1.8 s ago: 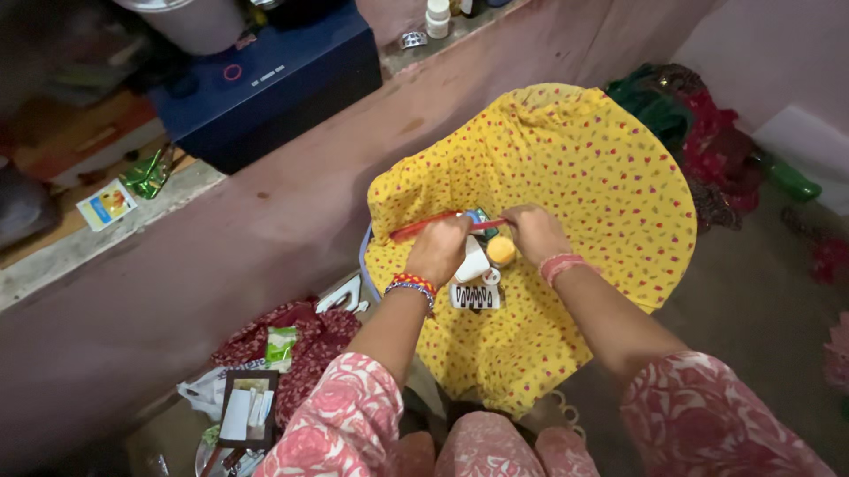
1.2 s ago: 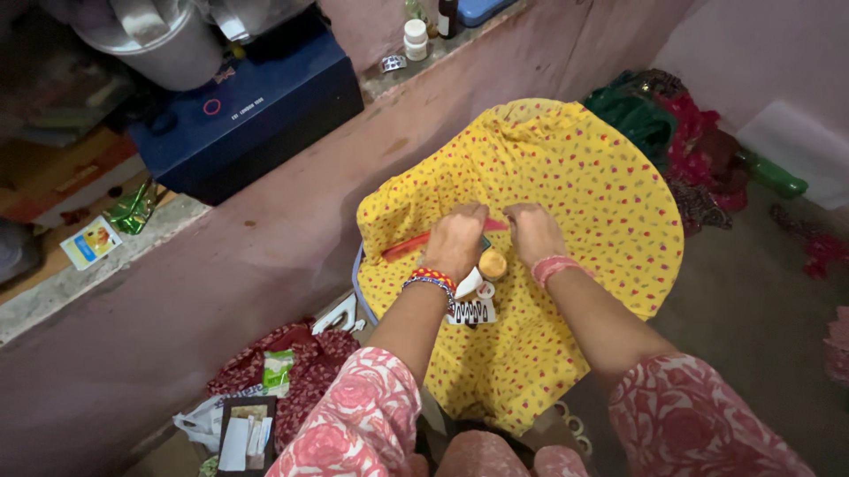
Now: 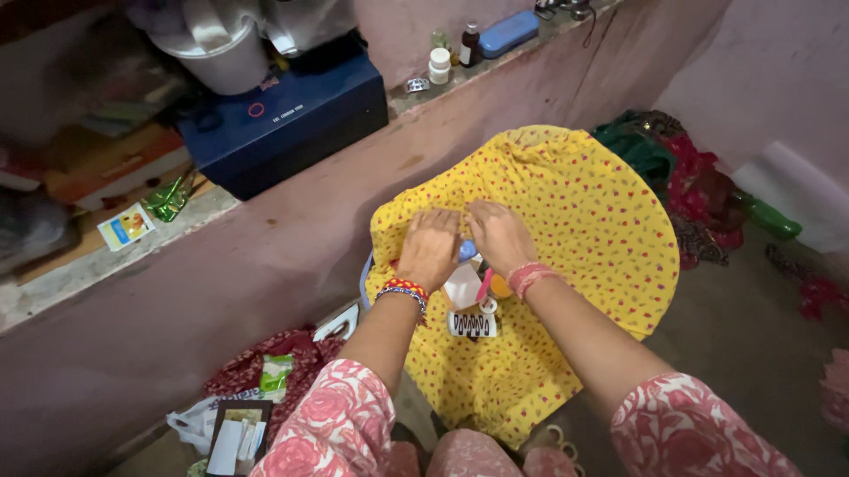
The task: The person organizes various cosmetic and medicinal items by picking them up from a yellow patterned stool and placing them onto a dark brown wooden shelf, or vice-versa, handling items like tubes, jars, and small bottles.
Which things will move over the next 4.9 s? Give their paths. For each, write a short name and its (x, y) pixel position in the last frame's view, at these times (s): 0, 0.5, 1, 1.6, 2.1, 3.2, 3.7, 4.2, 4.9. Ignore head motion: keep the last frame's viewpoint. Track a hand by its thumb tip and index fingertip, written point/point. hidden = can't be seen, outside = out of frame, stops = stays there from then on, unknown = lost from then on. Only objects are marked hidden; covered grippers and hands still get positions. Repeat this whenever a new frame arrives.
left hand: (457, 239)/(455, 217) (416, 222)/(411, 200) (363, 198)/(356, 176) (262, 156)/(252, 127) (200, 126)/(186, 93) (74, 93)/(54, 53) (62, 58)/(36, 16) (6, 10)/outside outside
right hand: (470, 217)/(471, 208) (424, 200)/(426, 189) (362, 169)/(366, 156) (279, 137)/(284, 121) (222, 117)/(227, 98) (106, 89)/(114, 68) (71, 45)/(75, 22) outside outside

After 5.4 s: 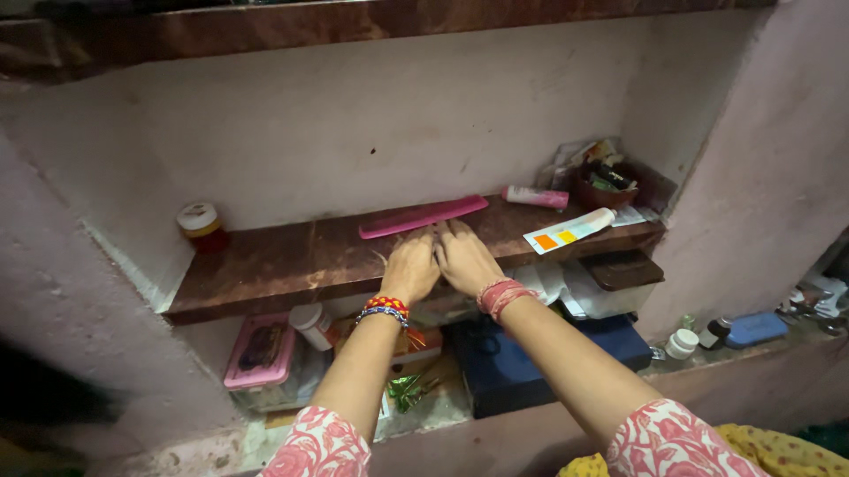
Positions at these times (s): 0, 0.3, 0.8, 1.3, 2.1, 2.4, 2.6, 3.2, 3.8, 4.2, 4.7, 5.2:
small white box with a red stripe: hidden hidden (463, 244) (544, 279) (666, 404) (689, 441) outside outside hidden hidden hidden hidden
left hand: (431, 252)/(430, 228) (432, 255)/(435, 231) (450, 257)/(456, 231) (529, 289)/(534, 264) (645, 411)/(660, 387) (670, 441)/(668, 434) (688, 475)/(697, 453) outside outside/(703, 449) (663, 434)/(662, 410) (622, 377)/(623, 349) (581, 320)/(578, 291)
right hand: (438, 245)/(439, 218) (442, 242)/(441, 220) (463, 256)/(472, 222) (541, 290)/(557, 257) (658, 414)/(681, 383) (684, 454)/(709, 425) outside/(730, 463) outside outside/(755, 469) (705, 462)/(722, 428) (640, 398)/(653, 366) (591, 342)/(598, 305)

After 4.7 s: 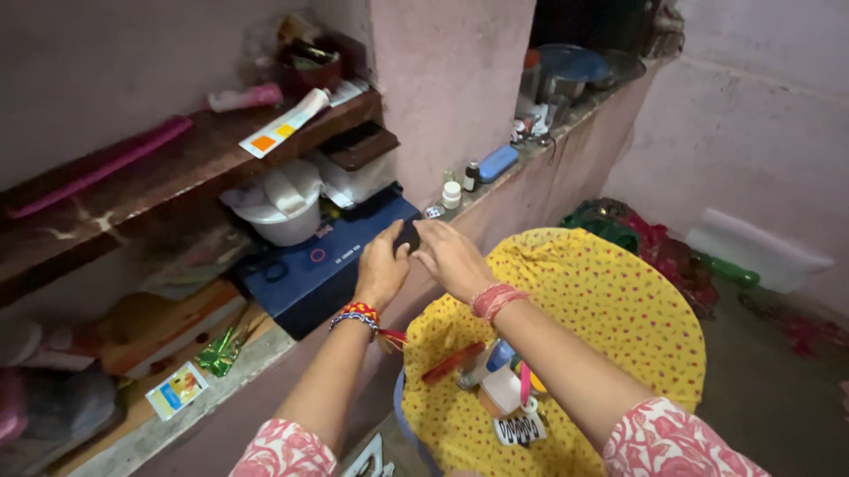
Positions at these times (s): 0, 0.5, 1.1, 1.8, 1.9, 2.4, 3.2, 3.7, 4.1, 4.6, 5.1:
left hand: (404, 244)/(398, 219) (343, 210)/(332, 183) (187, 243)/(160, 215) (104, 252)/(61, 223) (103, 247)/(60, 218) (75, 224)/(34, 197) (101, 207)/(46, 184) (92, 211)/(39, 190) (82, 214)/(47, 192) (75, 210)/(48, 195) (71, 221)/(44, 193)
right hand: (417, 255)/(419, 224) (357, 227)/(350, 189) (223, 234)/(202, 197) (146, 234)/(115, 197) (144, 231)/(113, 191) (126, 209)/(105, 173) (105, 201)/(84, 156) (96, 197)/(87, 163) (98, 197)/(96, 164) (93, 194)/(96, 172) (95, 197)/(98, 174)

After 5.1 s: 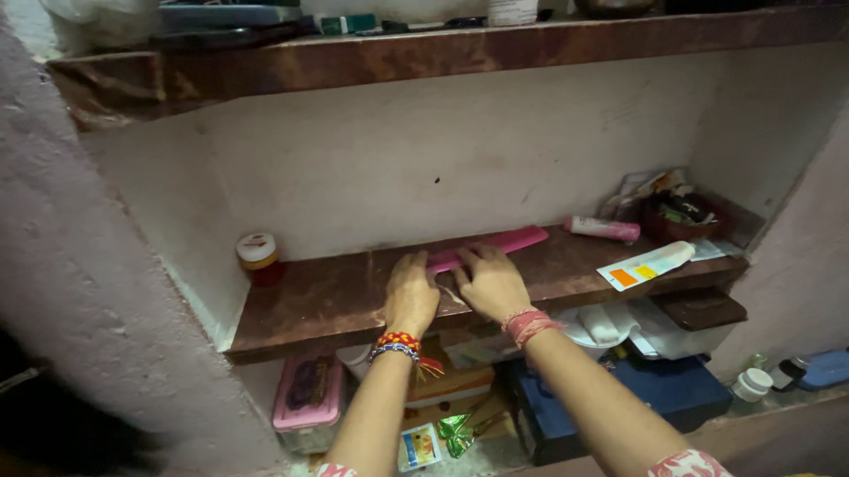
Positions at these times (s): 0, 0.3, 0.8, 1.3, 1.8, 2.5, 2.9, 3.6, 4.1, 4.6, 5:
long pink comb: (483, 249) (485, 248) (488, 254) (493, 257) (493, 259) (485, 275) (478, 287) (471, 310) (496, 326) (531, 357) (594, 403)
left hand: (428, 277)/(421, 251) (434, 269)/(428, 255) (435, 272)/(429, 256) (437, 266)/(432, 256) (431, 260)/(425, 261) (429, 285)/(428, 273) (421, 297)/(419, 286) (405, 319)/(404, 305) (421, 331)/(421, 315) (446, 358)/(447, 340) (496, 383)/(495, 368)
right hand: (456, 268)/(461, 251) (458, 269)/(464, 246) (452, 275)/(472, 242) (454, 272)/(473, 247) (477, 270)/(482, 251) (486, 275)/(476, 265) (504, 279)/(496, 269) (502, 293)/(496, 284) (526, 308)/(519, 296) (555, 332)/(548, 321) (602, 371)/(596, 359)

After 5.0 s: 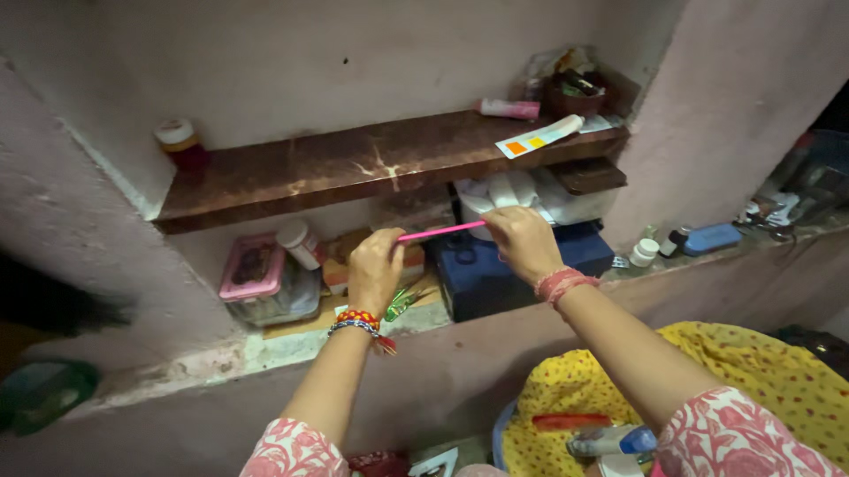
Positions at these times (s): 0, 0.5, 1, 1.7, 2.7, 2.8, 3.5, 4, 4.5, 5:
long pink comb: (452, 228) (519, 268) (586, 317) (649, 384) (703, 412) (616, 419) stops
left hand: (400, 243)/(400, 232) (478, 272)/(479, 265) (547, 317)/(552, 310) (609, 368)/(614, 368) (654, 383)/(675, 373) (652, 380)/(675, 369) (646, 364)/(659, 356) (639, 347)/(647, 327) (601, 306)/(600, 277) (547, 258)/(547, 229)
right hand: (491, 229)/(486, 220) (557, 271)/(553, 261) (633, 322)/(625, 313) (700, 389)/(691, 381) (770, 421)/(760, 405) (772, 425)/(761, 407) (733, 396)/(725, 381) (676, 346)/(676, 336) (620, 300)/(623, 279) (553, 247)/(557, 223)

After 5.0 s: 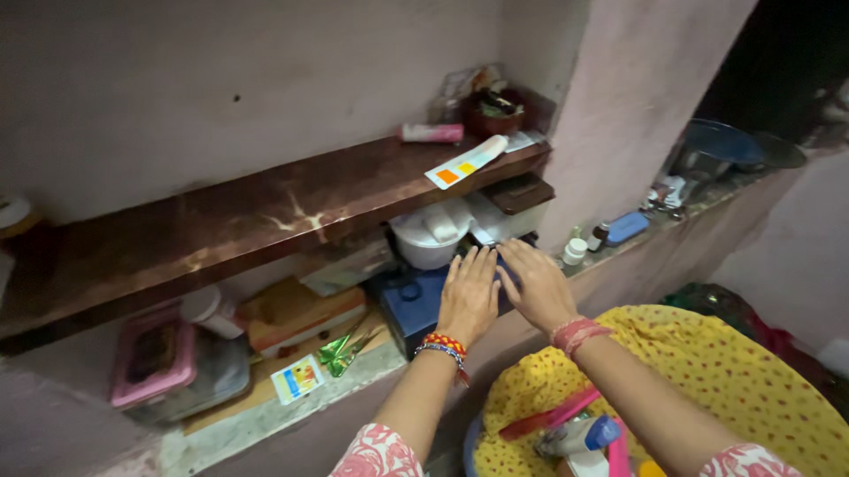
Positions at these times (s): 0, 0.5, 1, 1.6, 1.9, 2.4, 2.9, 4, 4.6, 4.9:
left hand: (497, 283)/(492, 252) (441, 253)/(436, 222) (399, 245)/(397, 209) (313, 250)/(303, 220) (271, 263)/(260, 239) (179, 286)/(166, 263) (73, 277)/(59, 252) outside (17, 246)/outside (5, 244)/outside
right hand: (502, 272)/(501, 246) (448, 241)/(446, 215) (406, 231)/(400, 203) (326, 247)/(322, 225) (277, 262)/(269, 238) (185, 284)/(175, 263) (78, 283)/(60, 261) outside (3, 234)/outside outside

